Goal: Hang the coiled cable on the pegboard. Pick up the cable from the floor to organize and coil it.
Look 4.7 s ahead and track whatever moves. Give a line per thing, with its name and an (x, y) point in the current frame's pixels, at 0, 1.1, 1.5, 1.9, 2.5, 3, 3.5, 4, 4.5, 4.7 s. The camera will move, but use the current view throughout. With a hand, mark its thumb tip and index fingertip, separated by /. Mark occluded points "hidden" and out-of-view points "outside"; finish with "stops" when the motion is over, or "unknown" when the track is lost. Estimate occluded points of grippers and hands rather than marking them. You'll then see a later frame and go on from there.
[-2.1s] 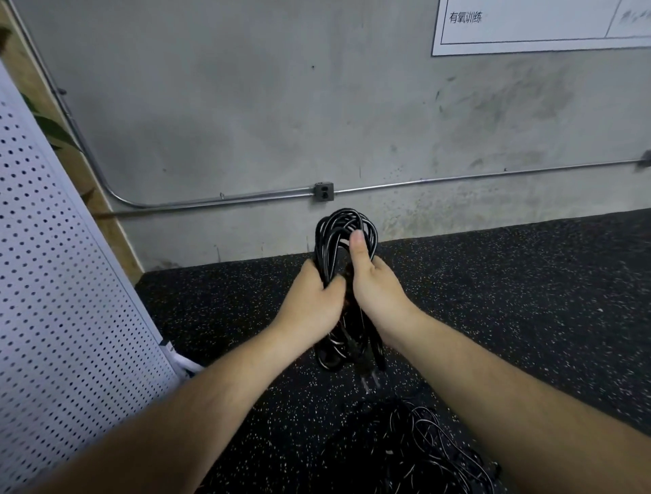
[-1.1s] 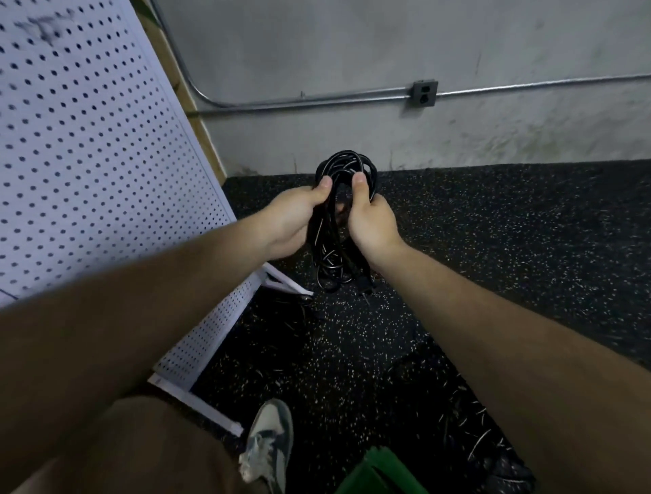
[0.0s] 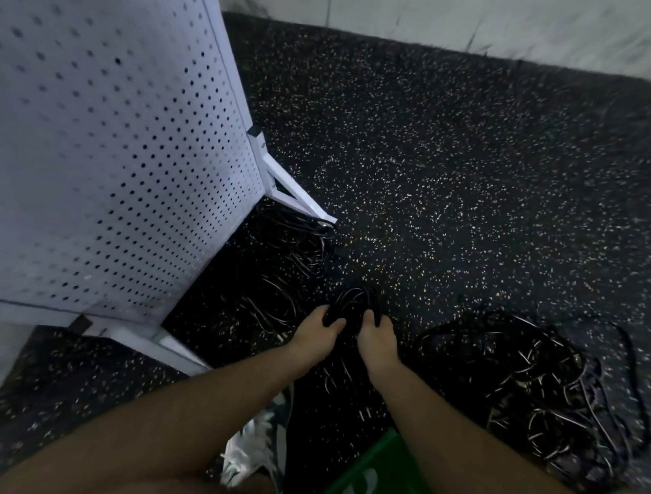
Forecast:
coiled black power cable bundle: (351, 326) (385, 274) stops
long black power cable: (529, 387) (529, 387) (529, 387) (542, 377) outside outside outside outside outside outside
left hand: (343, 319)/(335, 308) (443, 317)/(446, 289) (541, 388)/(545, 361) (561, 390)/(577, 364) outside unknown
right hand: (369, 310)/(373, 315) (458, 316)/(455, 301) (550, 391)/(555, 372) (589, 398)/(588, 373) outside unknown

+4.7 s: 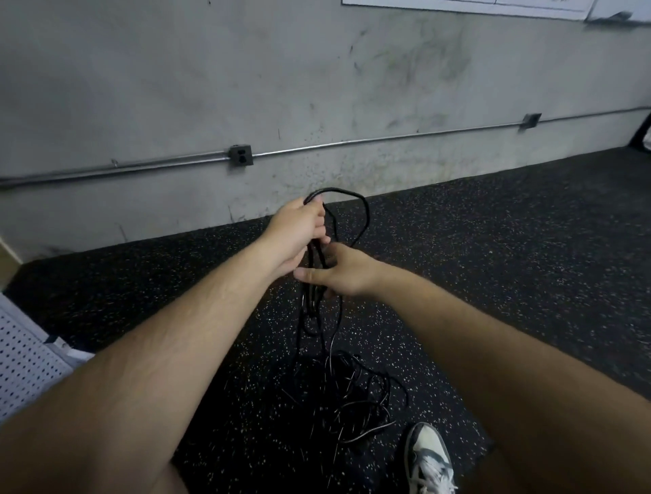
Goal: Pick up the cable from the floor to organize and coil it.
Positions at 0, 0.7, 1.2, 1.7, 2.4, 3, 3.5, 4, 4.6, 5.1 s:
long black power cable: (320, 280) (356, 248) (357, 246) (357, 276) (335, 284) (336, 273) (341, 264) (350, 284) (344, 269) hidden
left hand: (322, 199)/(326, 212) (307, 267)/(311, 270) (343, 250)/(348, 259) (336, 229)/(331, 228) (328, 223)/(323, 230) (317, 217)/(317, 199) (320, 214)/(326, 226) (329, 226)/(329, 238) (343, 253)/(342, 240) unknown
right hand: (289, 276)/(316, 259) (364, 154)/(360, 176) (391, 139)/(376, 157) (365, 213)/(363, 225) (357, 221)/(386, 229) (330, 204)/(338, 221) (339, 207)/(345, 214) (344, 225)/(346, 225) (354, 191)/(349, 200) unknown

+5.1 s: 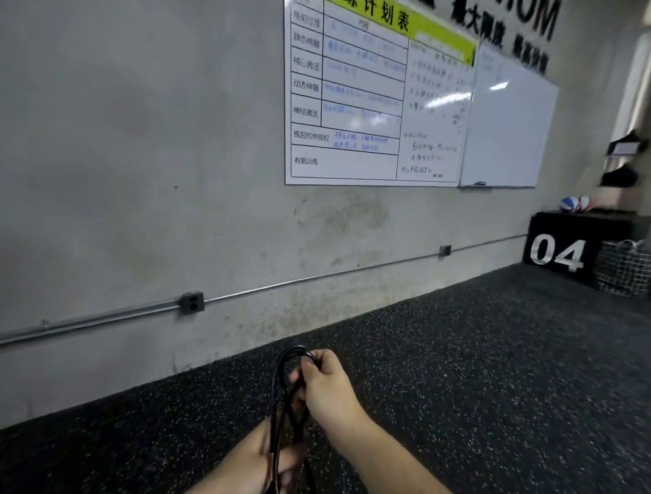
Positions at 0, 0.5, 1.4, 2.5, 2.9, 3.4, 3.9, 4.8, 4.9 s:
long black power cable: hidden hidden (274, 427) (241, 452) (253, 453) (257, 431) (254, 427) (244, 410) (247, 376)

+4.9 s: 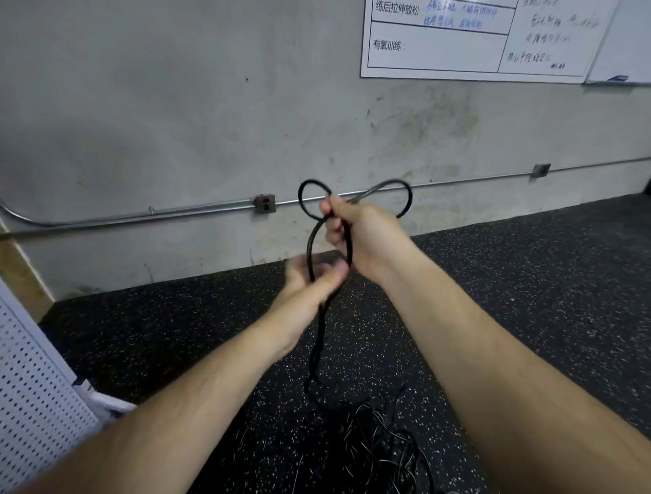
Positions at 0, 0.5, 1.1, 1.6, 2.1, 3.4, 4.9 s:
long black power cable: (334, 250) (334, 277) (351, 271) (342, 283) (322, 289) (282, 284) (330, 281)
left hand: (343, 253)/(331, 258) (332, 227)/(350, 238) (358, 278)/(353, 292) (316, 265)/(326, 253) (314, 273)/(313, 271) (259, 213)/(270, 225) (316, 280)/(323, 291)
right hand: (326, 205)/(321, 207) (309, 320)/(310, 332) (349, 218)/(334, 228) (380, 256)/(383, 226) (337, 256)/(348, 249) (305, 339)/(308, 348) (346, 221)/(345, 234)

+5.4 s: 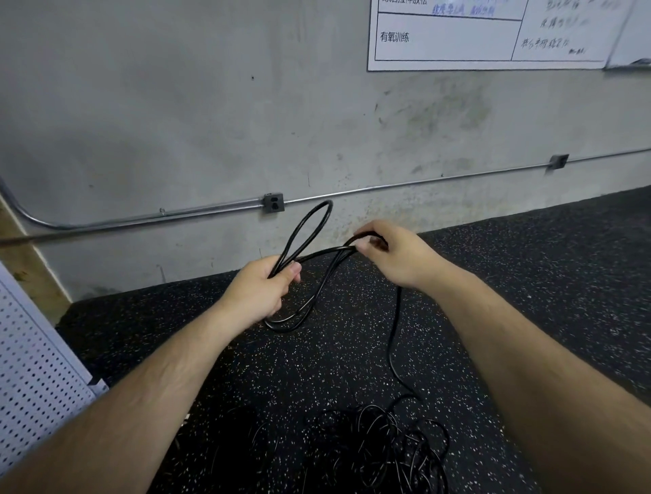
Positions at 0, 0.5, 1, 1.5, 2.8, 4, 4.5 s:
long black power cable: (323, 270) (329, 271) (330, 284) (339, 288) (326, 265) (327, 292) (322, 305)
left hand: (296, 264)/(296, 282) (306, 251)/(309, 270) (303, 260)/(314, 266) (333, 264)/(325, 288) (322, 277)/(316, 284) (310, 250)/(351, 279) (324, 254)/(333, 262)
right hand: (358, 240)/(357, 242) (361, 227)/(347, 226) (359, 230)/(344, 236) (358, 212)/(343, 220) (347, 218)/(356, 210) (342, 243)/(340, 241) (326, 258)/(329, 262)

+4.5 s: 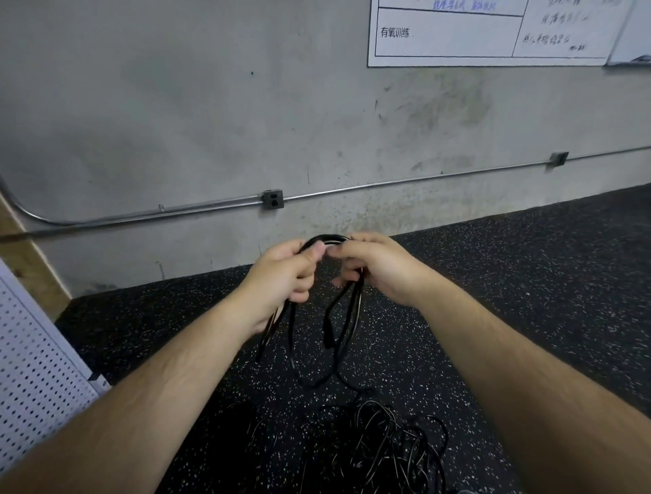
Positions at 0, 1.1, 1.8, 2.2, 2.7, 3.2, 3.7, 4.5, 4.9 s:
long black power cable: (320, 300) (273, 259) (279, 255) (279, 250) (274, 258) (190, 238) (281, 293) (300, 299) (312, 286)
left hand: (323, 250)/(332, 258) (208, 196)/(220, 221) (253, 202)/(258, 218) (261, 215)/(268, 227) (296, 241)/(292, 235) (191, 212)/(187, 201) (296, 252)/(307, 265) (317, 262)/(330, 275) (303, 236)/(303, 258)
right hand: (325, 253)/(328, 257) (289, 307)/(287, 298) (302, 276)/(300, 280) (292, 283)/(298, 273) (280, 299)/(277, 275) (335, 352)/(349, 363) (302, 260)/(300, 266) (314, 255)/(316, 263) (333, 249)/(340, 243)

